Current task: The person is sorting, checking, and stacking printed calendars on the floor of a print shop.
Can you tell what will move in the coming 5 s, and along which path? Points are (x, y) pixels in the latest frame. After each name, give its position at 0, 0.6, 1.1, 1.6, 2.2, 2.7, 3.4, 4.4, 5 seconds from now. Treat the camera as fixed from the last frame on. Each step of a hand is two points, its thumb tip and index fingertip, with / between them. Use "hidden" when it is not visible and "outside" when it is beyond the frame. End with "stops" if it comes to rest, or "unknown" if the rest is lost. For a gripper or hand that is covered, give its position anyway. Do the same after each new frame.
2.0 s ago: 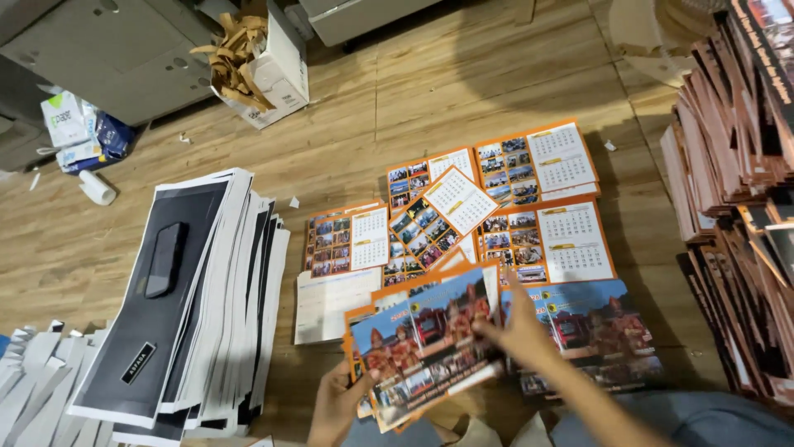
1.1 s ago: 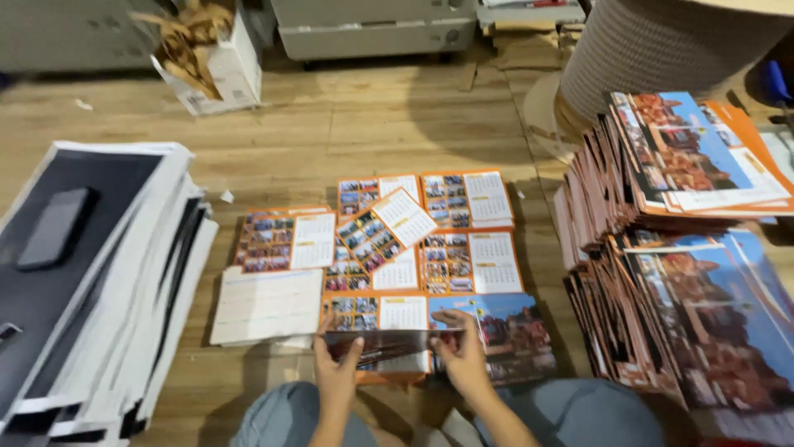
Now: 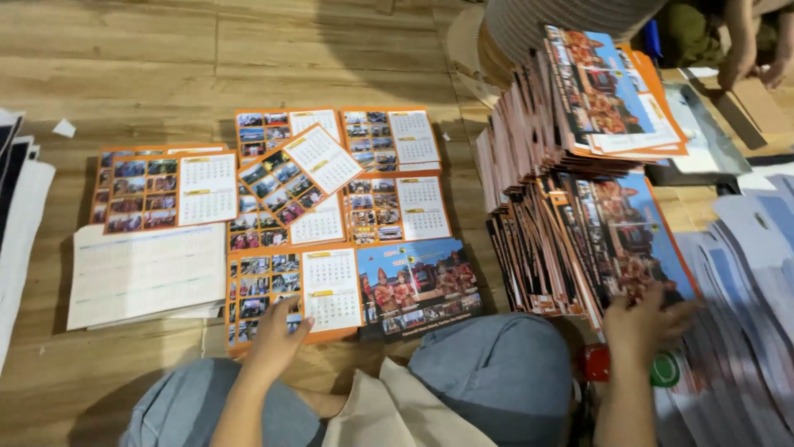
calendar set with blue photo cover: (633, 242) (511, 214) stops
orange calendar page with photo grid: (299, 173) (299, 173) (301, 174) (294, 175) (303, 208) (306, 210) (281, 210) stops
left hand: (310, 316)/(299, 297) (275, 274)/(258, 257) (259, 258)/(249, 248) (257, 255)/(252, 250) (254, 256)/(252, 251) (268, 261)/(258, 255) (261, 256)/(258, 251) (262, 261)/(248, 242) (275, 266)/(259, 247)
right hand: (626, 293)/(662, 281) (399, 230)/(402, 194) (300, 233)/(305, 183) (294, 231)/(299, 191) (317, 252)/(305, 216) (328, 253)/(319, 222) (369, 144)/(344, 118) (201, 231)/(202, 214) (430, 333)/(412, 288)

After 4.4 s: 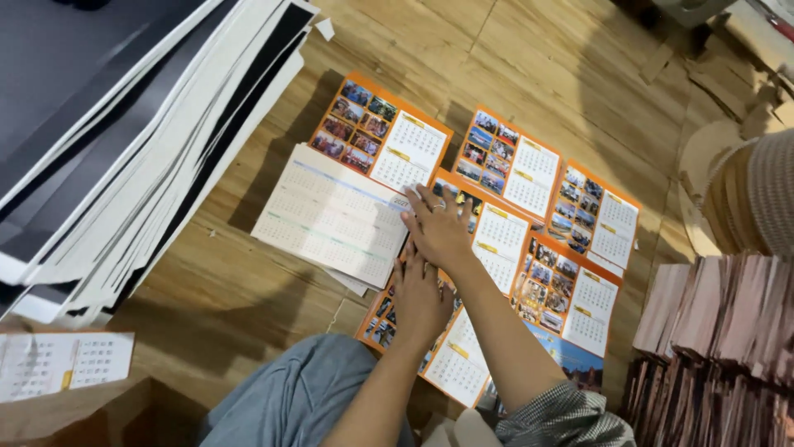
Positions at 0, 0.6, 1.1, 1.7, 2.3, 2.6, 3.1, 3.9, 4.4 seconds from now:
calendar set with blue photo cover: (566, 360) (550, 387) (708, 399) (602, 305) (604, 294) (680, 306) (722, 319) (603, 297) (477, 342)
left hand: (445, 287)/(437, 255) (447, 294)/(442, 265) (479, 326)/(486, 302) (531, 319)/(533, 323) (623, 250)/(625, 245) (550, 227)/(577, 216) (562, 231)/(584, 235) (512, 282)/(527, 260) (382, 365)/(386, 356)
right hand: (403, 218)/(406, 196) (534, 443)/(543, 388) (750, 430)/outside (572, 326)/(573, 310) (576, 320)/(580, 307) (662, 332)/(654, 332) (698, 344)/(694, 340) (580, 328)/(581, 308) (466, 372)/(457, 348)

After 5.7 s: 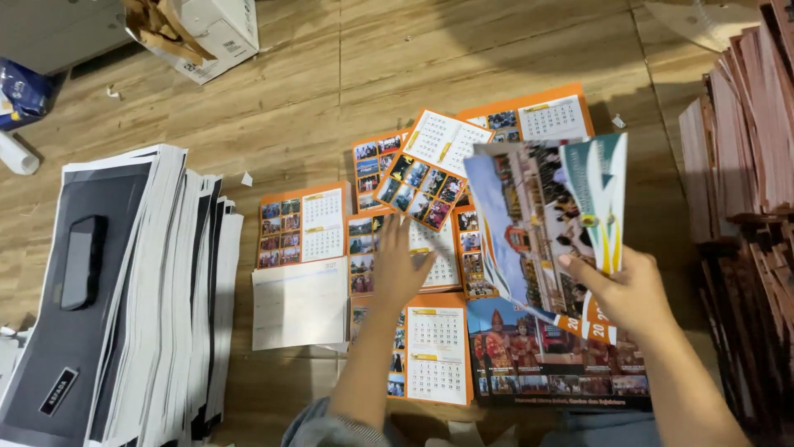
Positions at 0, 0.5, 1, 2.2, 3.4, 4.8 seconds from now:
calendar set with blue photo cover: (548, 230) (594, 206) (604, 205) (557, 200) (603, 192) (617, 185)
orange calendar page with photo grid: (432, 169) (434, 162) (433, 166) (405, 248) (405, 248) (432, 224)
orange calendar page with blue photos: (382, 168) (382, 168) (382, 168) (413, 161) (410, 160) (452, 137)
left hand: (437, 249)/(408, 214) (453, 214)/(433, 197) (451, 214)/(434, 199) (394, 208)/(384, 183) (405, 205)/(397, 182) (441, 291)/(412, 261)
right hand: (567, 260)/(577, 263) (593, 240)/(605, 255) (600, 241)/(633, 271) (561, 257)/(570, 254) (586, 225)/(596, 218) (610, 231)/(613, 226)

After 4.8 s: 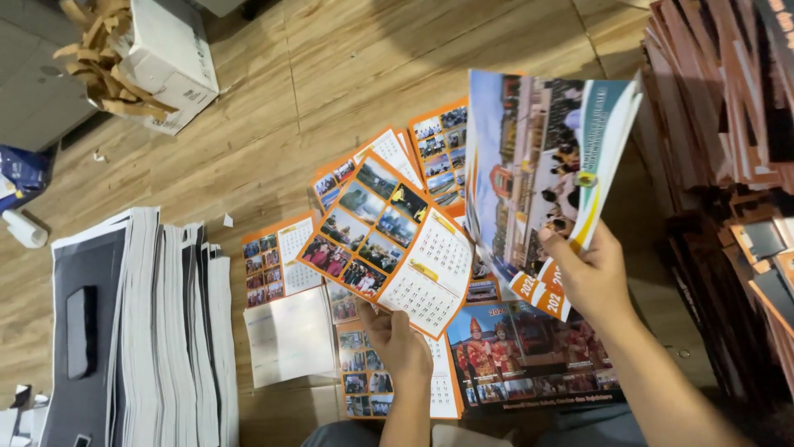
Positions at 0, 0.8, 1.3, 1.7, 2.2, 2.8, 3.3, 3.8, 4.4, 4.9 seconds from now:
calendar set with blue photo cover: (546, 184) (544, 190) (559, 178) (556, 179) (597, 155) (450, 269) (447, 274) (430, 258) (429, 352) (405, 386)
orange calendar page with blue photos: (360, 168) (360, 168) (364, 183) (355, 180) (352, 183) (354, 193) stops
orange calendar page with dark photos: (279, 261) (279, 261) (279, 261) (279, 261) (279, 261) (279, 261) (278, 263) (313, 278) hidden hidden
left hand: (402, 312)/(371, 286) (509, 267)/(513, 233) (365, 220)/(357, 209) (361, 224)/(354, 215) (340, 223)/(346, 217) (360, 292)/(353, 283) (303, 287)/(307, 291) (311, 320)/(301, 305) (363, 418)/(374, 400) (311, 378)/(294, 364)
right hand: (546, 233)/(551, 226) (531, 233)/(542, 225) (543, 208)/(563, 198) (541, 207)/(563, 195) (558, 219)/(575, 205) (476, 314)/(452, 286) (468, 318)/(453, 285) (474, 299)/(448, 265) (462, 392)/(412, 372) (439, 425)/(407, 407)

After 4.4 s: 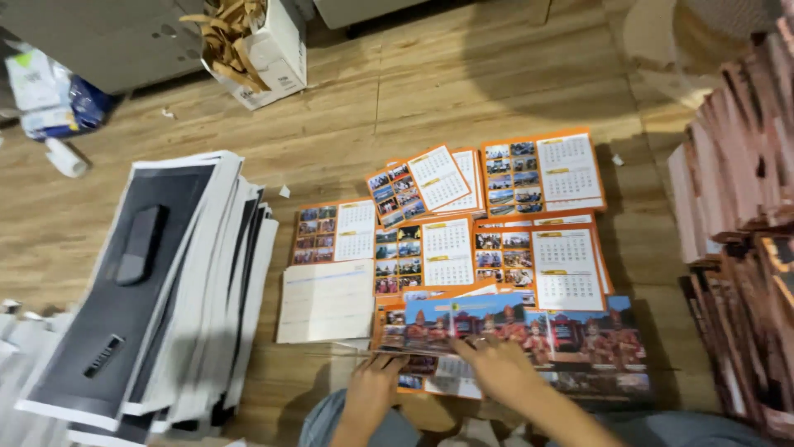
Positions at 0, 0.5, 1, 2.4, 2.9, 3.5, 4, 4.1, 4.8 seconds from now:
calendar set with blue photo cover: (469, 325) (442, 350) (447, 354) (475, 356) (473, 359) (474, 380) (470, 371) (474, 368) outside
left hand: (390, 376)/(404, 361) (348, 329)/(334, 313) (357, 333)/(353, 330) (383, 352)/(389, 361) (401, 377)/(397, 378) (413, 385)/(383, 346) (421, 379)/(394, 350) (421, 377)/(394, 345) (409, 367)/(402, 342)
right hand: (495, 363)/(452, 338) (464, 392)/(438, 370) (456, 403)/(452, 381) (530, 385)/(550, 379) (528, 391)/(543, 377) (521, 390)/(536, 361) (519, 376)/(534, 367) (522, 376)/(531, 368) outside

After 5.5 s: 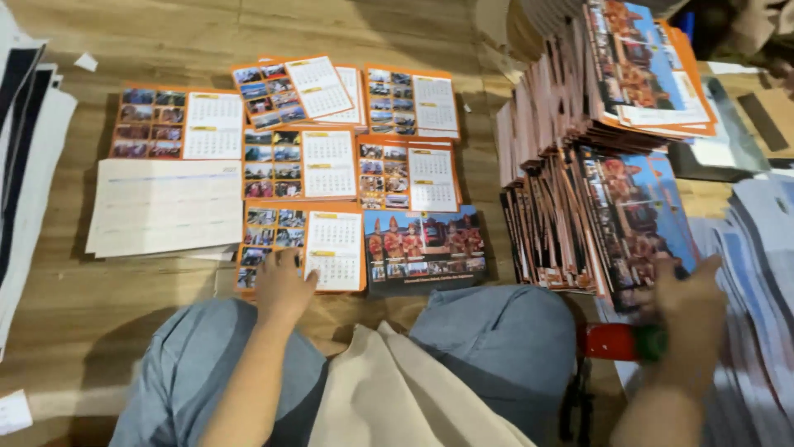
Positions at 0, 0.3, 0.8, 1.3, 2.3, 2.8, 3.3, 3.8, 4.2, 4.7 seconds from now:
calendar set with blue photo cover: (424, 251) (424, 251) (424, 242) (422, 222) (455, 133) (460, 104) (544, 21) (556, 10) (563, 14) (464, 104)
left hand: (316, 273)/(298, 253) (321, 297)/(309, 249) (331, 279)/(312, 251) (333, 285)/(312, 252) (362, 202)/(369, 206) (349, 102)/(337, 90) (360, 125)/(376, 110) (394, 135)/(398, 129) (397, 138)/(402, 134) (388, 161)/(385, 150)
right hand: (659, 255)/(710, 255) (451, 272)/(456, 246) (436, 277)/(435, 273) (446, 256)/(450, 250) (415, 199)/(417, 183) (429, 189)/(421, 178) (501, 149)/(504, 149) (503, 142)/(512, 135) (502, 144)/(509, 140) (416, 185)/(411, 165)

